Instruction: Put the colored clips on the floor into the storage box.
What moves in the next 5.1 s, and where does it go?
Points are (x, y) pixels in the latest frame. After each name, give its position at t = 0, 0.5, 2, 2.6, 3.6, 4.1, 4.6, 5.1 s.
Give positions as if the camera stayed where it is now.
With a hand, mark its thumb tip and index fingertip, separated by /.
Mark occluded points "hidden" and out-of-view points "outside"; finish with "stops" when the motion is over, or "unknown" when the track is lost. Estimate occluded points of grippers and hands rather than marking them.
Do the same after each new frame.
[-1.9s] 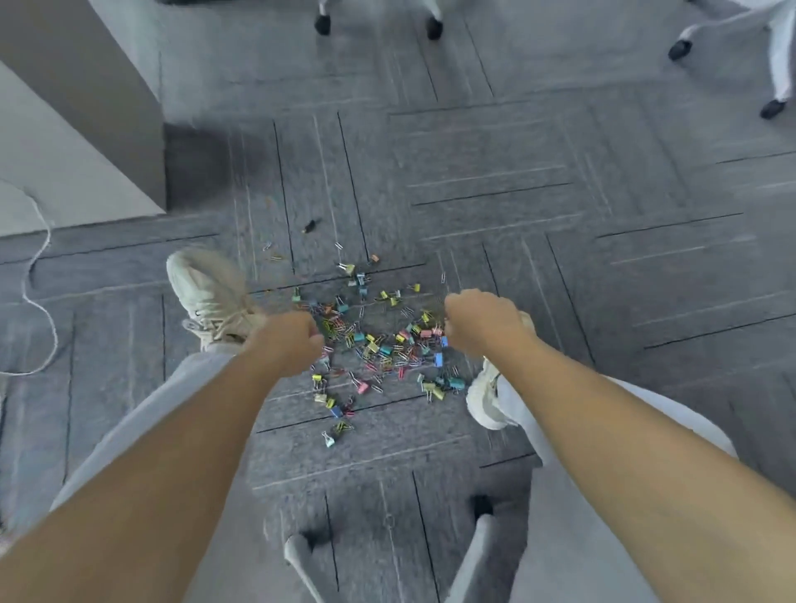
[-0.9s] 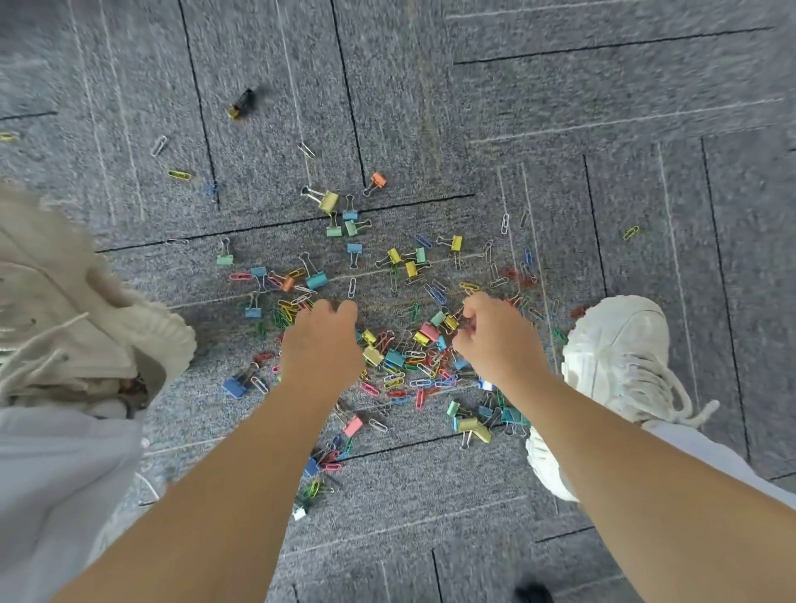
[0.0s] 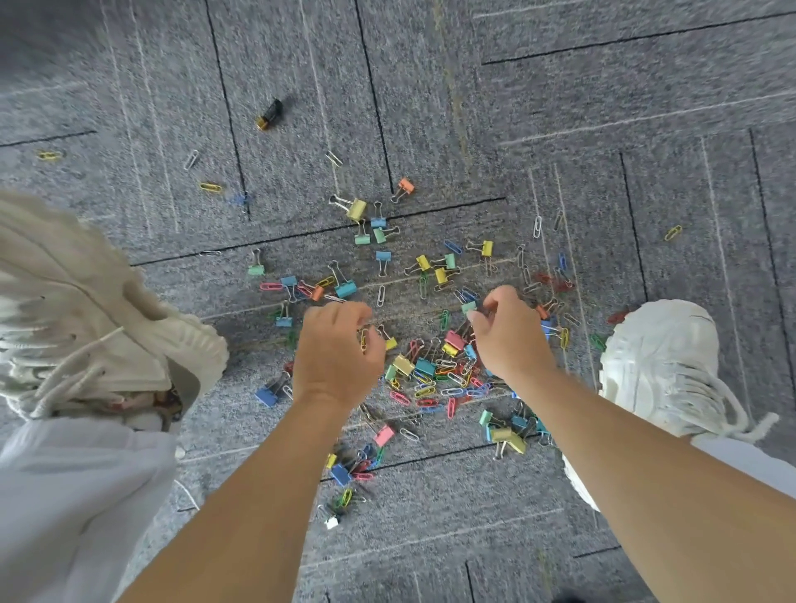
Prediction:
bunch of pink, blue and yellow binder clips: hidden hidden (521, 317) (452, 347) (507, 360) (505, 359) (527, 375) (525, 378)
left hand: (372, 320)/(367, 311) (395, 332)/(387, 321) (412, 378)/(396, 353) (400, 349)/(407, 362) (422, 325)/(421, 335) (457, 338)/(446, 303) (463, 331)/(448, 314) (423, 305)/(418, 309)
right hand: (472, 307)/(484, 309) (469, 319)/(480, 327) (507, 307)/(497, 291) (450, 351)/(450, 335) (484, 352)/(478, 348) (480, 358)/(489, 368) (518, 368)/(537, 363) (509, 349)/(493, 345)

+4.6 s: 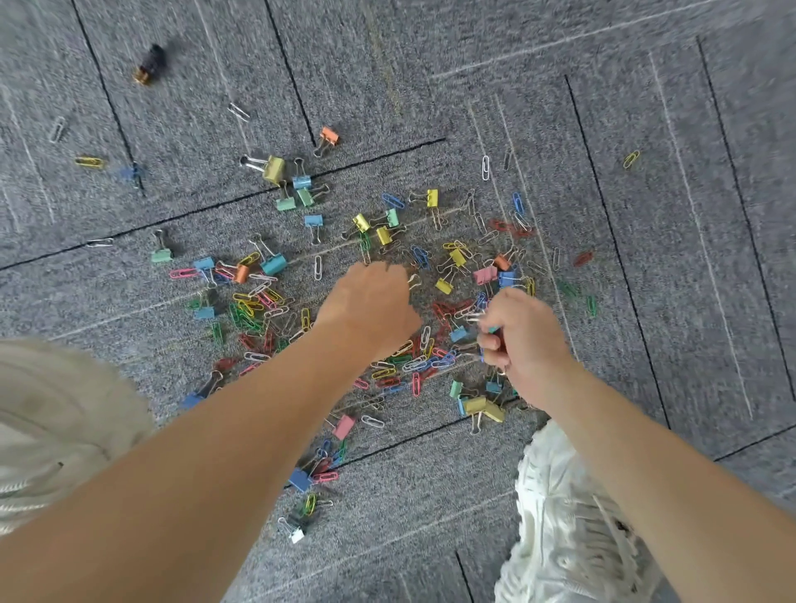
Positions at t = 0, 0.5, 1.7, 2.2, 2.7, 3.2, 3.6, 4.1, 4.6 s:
bunch of yellow and teal binder clips: hidden (345, 277) (402, 322) (400, 311) (412, 303) (427, 312) (436, 309) (443, 300) (438, 286)
bunch of pink, blue and yellow binder clips: (493, 333) (492, 338) (488, 273) (542, 298) (554, 313) (556, 314) (564, 330) (551, 308) (539, 290)
left hand: (417, 295)/(399, 279) (361, 268)/(354, 272) (413, 326)/(391, 313) (417, 285)/(423, 295) (423, 264)/(438, 277) (446, 286)/(438, 295) (439, 277)/(435, 287) (460, 266)/(457, 282) (459, 234)/(466, 262)
right hand: (483, 328)/(502, 318) (471, 309)/(452, 306) (446, 271)/(453, 284) (552, 277)/(547, 276) (536, 289)/(532, 279) (558, 275)/(556, 286) (563, 289)/(561, 299) (550, 289)/(538, 274) (521, 272)/(514, 272)

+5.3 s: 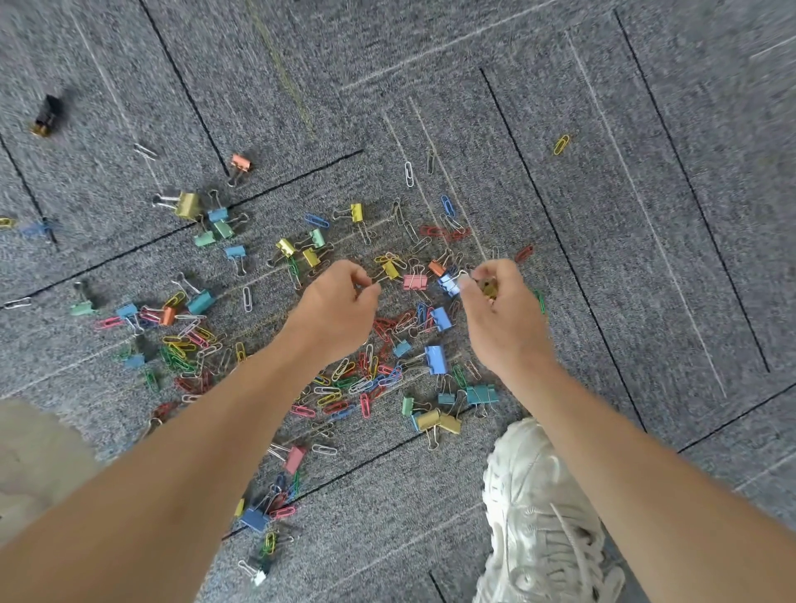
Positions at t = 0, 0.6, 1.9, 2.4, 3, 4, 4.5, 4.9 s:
bunch of pink, blue and yellow binder clips: (488, 288) (475, 305) (497, 306) (482, 306) (472, 267) (482, 285) (487, 296) (497, 288)
small orange binder clip: (437, 267) (437, 267) (437, 267) (437, 267) (435, 265) (429, 275) (445, 272) (458, 259)
left hand: (375, 280)/(371, 291) (355, 283)/(343, 279) (390, 267)/(374, 261) (373, 282)/(364, 285) (404, 276)/(383, 265) (386, 277)/(380, 283) (366, 270)/(385, 242) (378, 259)/(383, 257)
right hand: (461, 274)/(469, 276) (462, 292)/(482, 300) (445, 299)/(461, 309) (460, 284)/(467, 282) (443, 258)/(436, 250) (423, 266)/(439, 267) (440, 290)/(456, 288) (451, 279)/(466, 275)

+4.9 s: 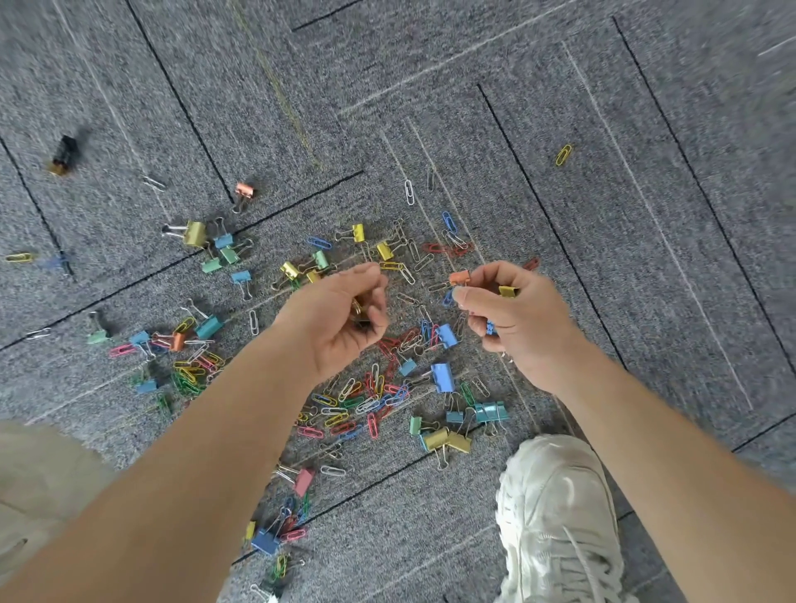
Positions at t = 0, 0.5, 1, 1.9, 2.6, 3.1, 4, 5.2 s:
bunch of yellow and teal binder clips: (361, 312) (343, 295) (325, 279) (315, 232) hidden hidden (243, 277) hidden
bunch of pink, blue and yellow binder clips: (500, 305) (506, 303) (464, 312) (457, 337) (433, 329) (435, 325) (427, 274) hidden
small orange binder clip: (459, 277) (464, 279) (441, 287) hidden hidden hidden hidden hidden
left hand: (379, 279)/(385, 277) (406, 241)/(391, 252) (333, 252)/(339, 245) (341, 221)/(330, 243) (324, 257)/(313, 249) (315, 260)/(309, 262) (267, 241)/(240, 260) unknown
right hand: (453, 297)/(468, 292) (459, 298)/(476, 292) (437, 293)/(443, 277) (433, 337)/(451, 330) (411, 288)/(403, 311) (416, 289)/(400, 277) (417, 231)/(397, 228) unknown

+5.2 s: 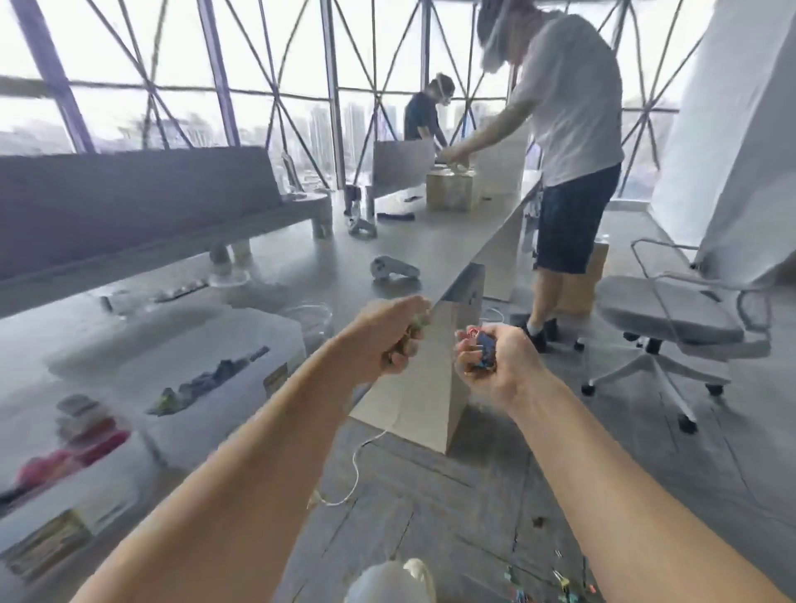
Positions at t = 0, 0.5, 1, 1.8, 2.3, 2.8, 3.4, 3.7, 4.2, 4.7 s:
left hand: (431, 307)/(425, 323) (215, 319)/(198, 349) (192, 344)/(189, 350) (571, 546)/(565, 558) outside outside outside outside outside outside
right hand: (473, 333)/(467, 334) (218, 295)/(217, 309) (218, 322)/(222, 330) (666, 574)/(664, 584) outside outside outside outside outside outside

